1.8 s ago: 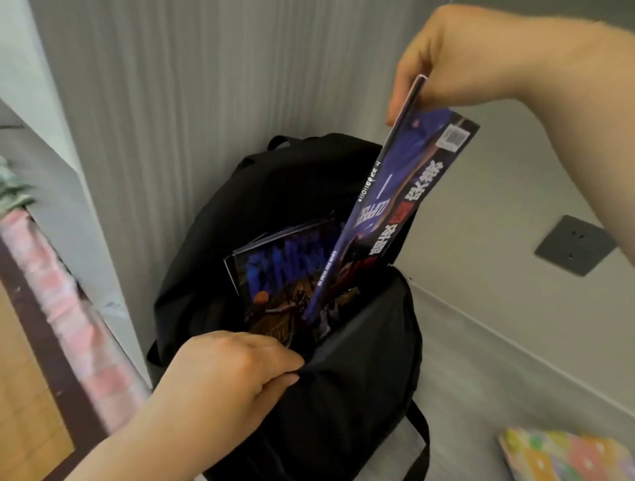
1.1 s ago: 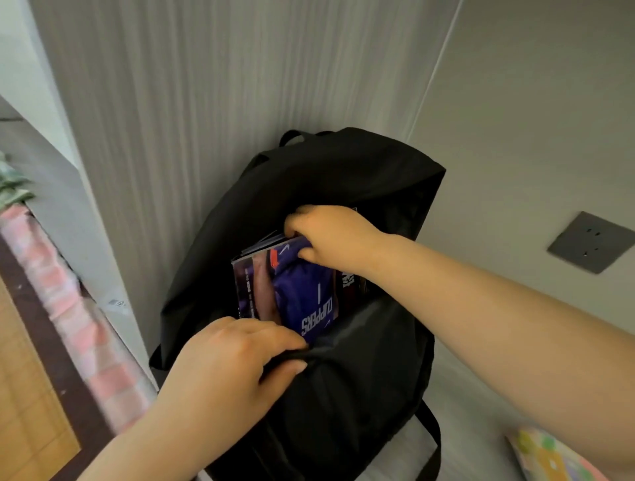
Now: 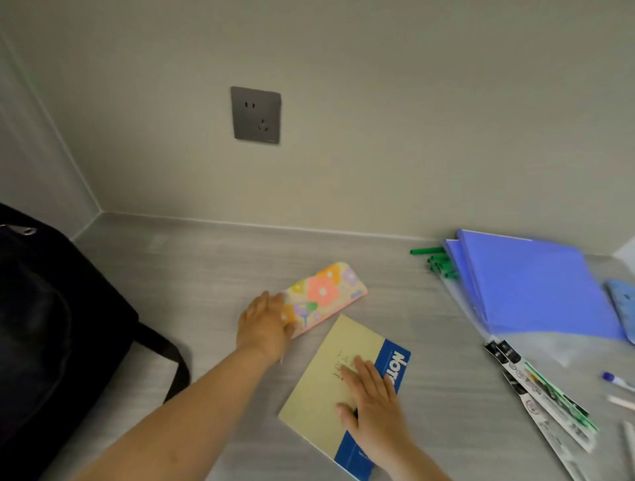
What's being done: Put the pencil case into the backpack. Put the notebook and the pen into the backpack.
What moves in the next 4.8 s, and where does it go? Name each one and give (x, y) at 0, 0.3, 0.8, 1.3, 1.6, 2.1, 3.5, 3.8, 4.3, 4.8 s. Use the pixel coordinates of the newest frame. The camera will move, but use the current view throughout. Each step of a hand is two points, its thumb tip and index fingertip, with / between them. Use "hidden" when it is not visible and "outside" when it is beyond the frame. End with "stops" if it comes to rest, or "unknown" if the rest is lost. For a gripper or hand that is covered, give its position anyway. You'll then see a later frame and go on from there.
floral pencil case: (317, 298) (313, 302) (278, 324) (99, 311) outside outside hidden hidden hidden hidden
bunch of packaged pens: (544, 407) (544, 407) (544, 407) (544, 407) (544, 407) (544, 407) (544, 407) (554, 410) (535, 426) (548, 443)
left hand: (293, 318)/(279, 285) (292, 323)/(272, 308) (276, 328)/(281, 325) outside outside outside (326, 475)/(343, 439) (424, 420)/(439, 404) (500, 409)/(457, 359) (523, 448)/(550, 396)
right hand: (336, 409)/(344, 384) (343, 383)/(345, 376) (323, 345)/(323, 339) (82, 322)/(125, 279) outside outside (510, 427)/(498, 403) (576, 430)/(590, 400) (554, 476)/(537, 450) outside

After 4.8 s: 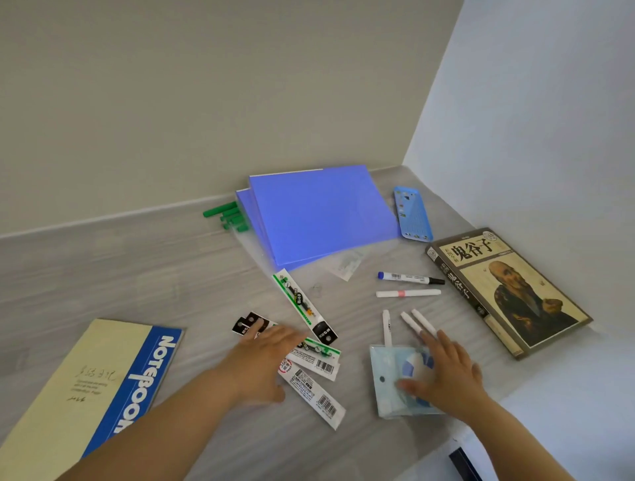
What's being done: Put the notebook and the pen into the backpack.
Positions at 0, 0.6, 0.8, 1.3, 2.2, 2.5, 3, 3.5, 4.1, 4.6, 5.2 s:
tan and blue notebook: (89, 397) (89, 397) (89, 397) (112, 405) outside outside hidden hidden hidden hidden hidden
bunch of packaged pens: (298, 367) (271, 399) (254, 372) (58, 401) outside outside hidden hidden hidden hidden hidden
light blue packet with lifebuoy design: (407, 381) (377, 390) (375, 388) (385, 376) stops
left hand: (290, 378)/(313, 317) (260, 397)/(260, 379) (237, 371)/(243, 354) (54, 410)/outside outside unknown
right hand: (391, 373)/(419, 320) (359, 398)/(373, 327) (355, 375)/(376, 316) (212, 365)/(211, 358) outside unknown

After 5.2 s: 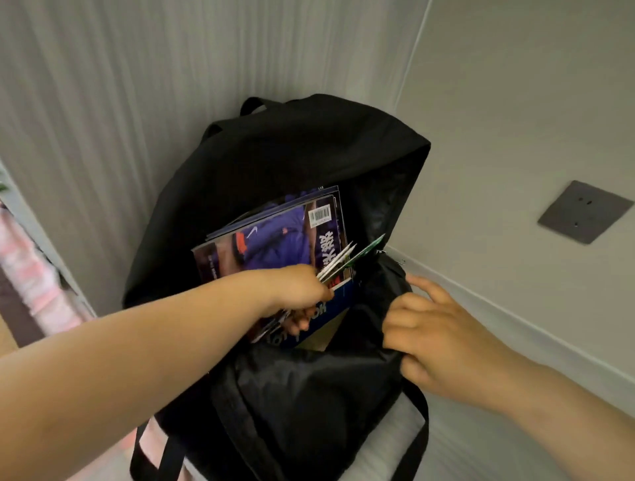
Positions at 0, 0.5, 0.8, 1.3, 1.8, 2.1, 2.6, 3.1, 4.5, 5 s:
bunch of packaged pens: (322, 276) (335, 335) (336, 325) hidden hidden hidden hidden hidden hidden hidden
left hand: (327, 292)/(324, 296) (331, 349)/(323, 333) (329, 320)/(331, 312) outside/(464, 450) outside outside outside outside outside outside
right hand: (407, 355)/(391, 365) (388, 347)/(382, 365) (388, 358)/(356, 336) outside unknown

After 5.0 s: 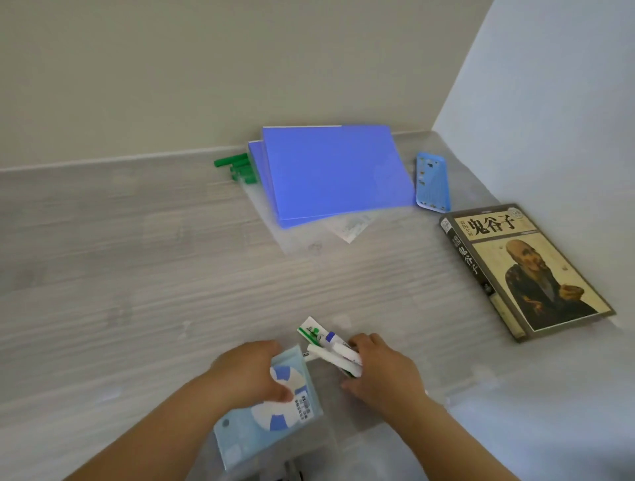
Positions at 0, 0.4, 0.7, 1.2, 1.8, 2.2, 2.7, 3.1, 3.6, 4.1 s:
single green and white packaged pen: (319, 339) (323, 346) (247, 299) outside hidden outside outside hidden hidden hidden
light blue packet with lifebuoy design: (270, 409) (248, 417) (124, 399) hidden outside outside hidden hidden hidden hidden
bunch of white markers: (337, 355) (327, 352) (247, 308) outside hidden hidden outside outside outside hidden
left hand: (297, 386)/(286, 349) (274, 391)/(264, 388) (141, 354)/(141, 369) unknown
right hand: (338, 372)/(346, 339) (333, 370)/(340, 365) (258, 340)/(262, 333) outside unknown

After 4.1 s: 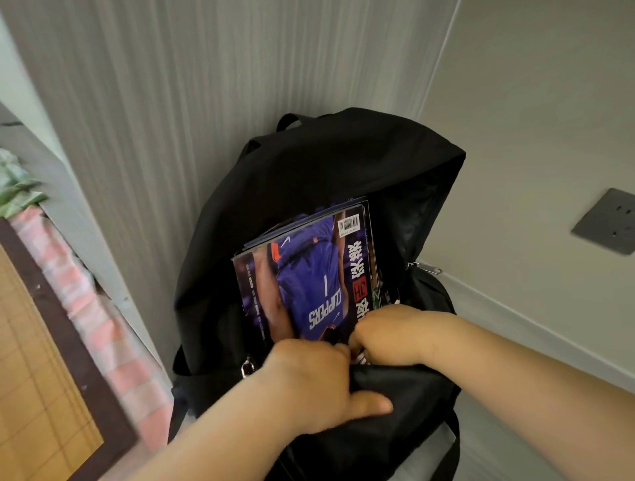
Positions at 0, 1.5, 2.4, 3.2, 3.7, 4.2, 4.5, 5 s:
purple Clippers basketball magazine: (306, 280) (326, 308) (322, 271) (358, 279) (370, 311) (363, 321) (356, 317) (356, 317)
light blue book with orange title: hidden (308, 254) (308, 254) (308, 254) (308, 254) (316, 269) (309, 252) (331, 257)
left hand: (392, 395)/(357, 343) (326, 343)/(298, 293) (297, 307)/(298, 292) (343, 266)/(333, 251) (330, 322)/(321, 294) (310, 320)/(296, 338) (269, 282)/(255, 256) (310, 284)/(281, 258)
right hand: (360, 348)/(346, 352) (320, 306)/(321, 288) (343, 281)/(340, 289) (383, 346)/(364, 352) (389, 359)/(365, 359) (319, 250)/(292, 230) (314, 250)/(291, 229) (326, 270)/(323, 258)

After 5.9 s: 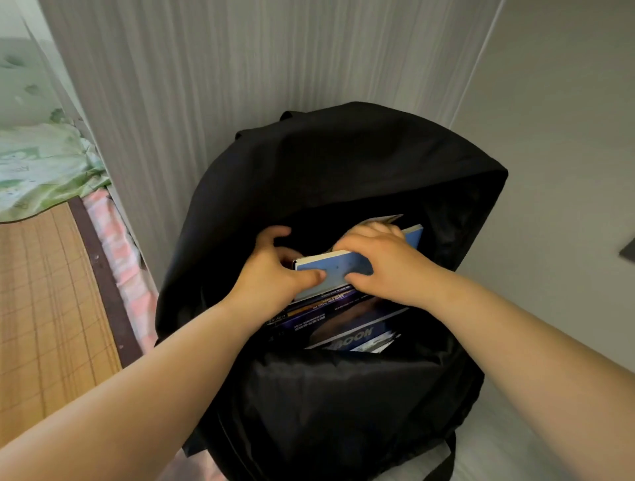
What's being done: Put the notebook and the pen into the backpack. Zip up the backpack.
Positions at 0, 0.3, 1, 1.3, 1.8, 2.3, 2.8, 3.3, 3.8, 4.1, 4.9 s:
purple Clippers basketball magazine: (332, 312) (332, 312) (318, 329) (322, 336) (307, 311) (314, 294) (268, 305) stops
black backpack: (332, 303) (332, 303) (332, 303) (332, 303) (332, 303) (332, 303) (332, 303) (319, 300) (316, 308) (318, 317) (310, 316)
light blue book with orange title: (342, 266) (338, 250) (319, 263) (334, 284) (316, 278) (314, 272) hidden hidden hidden hidden hidden
left hand: (322, 271)/(296, 229) (317, 277)/(315, 261) (357, 217)/(347, 205) (358, 280)/(349, 260) (302, 275)/(307, 271) (306, 272)/(302, 266) (294, 207)/(288, 135) (299, 114)/(263, 143) (295, 162)/(277, 127) (200, 336)/(175, 354) (173, 367)/(183, 355)
right hand: (339, 268)/(322, 245) (363, 269)/(352, 246) (352, 309)/(340, 291) (354, 318)/(342, 295) (342, 292)/(330, 281) (333, 288)/(323, 272) (447, 283)/(461, 288) (432, 190)/(421, 197) (422, 199)/(421, 210) (438, 249)/(462, 212) (190, 343)/(203, 355)

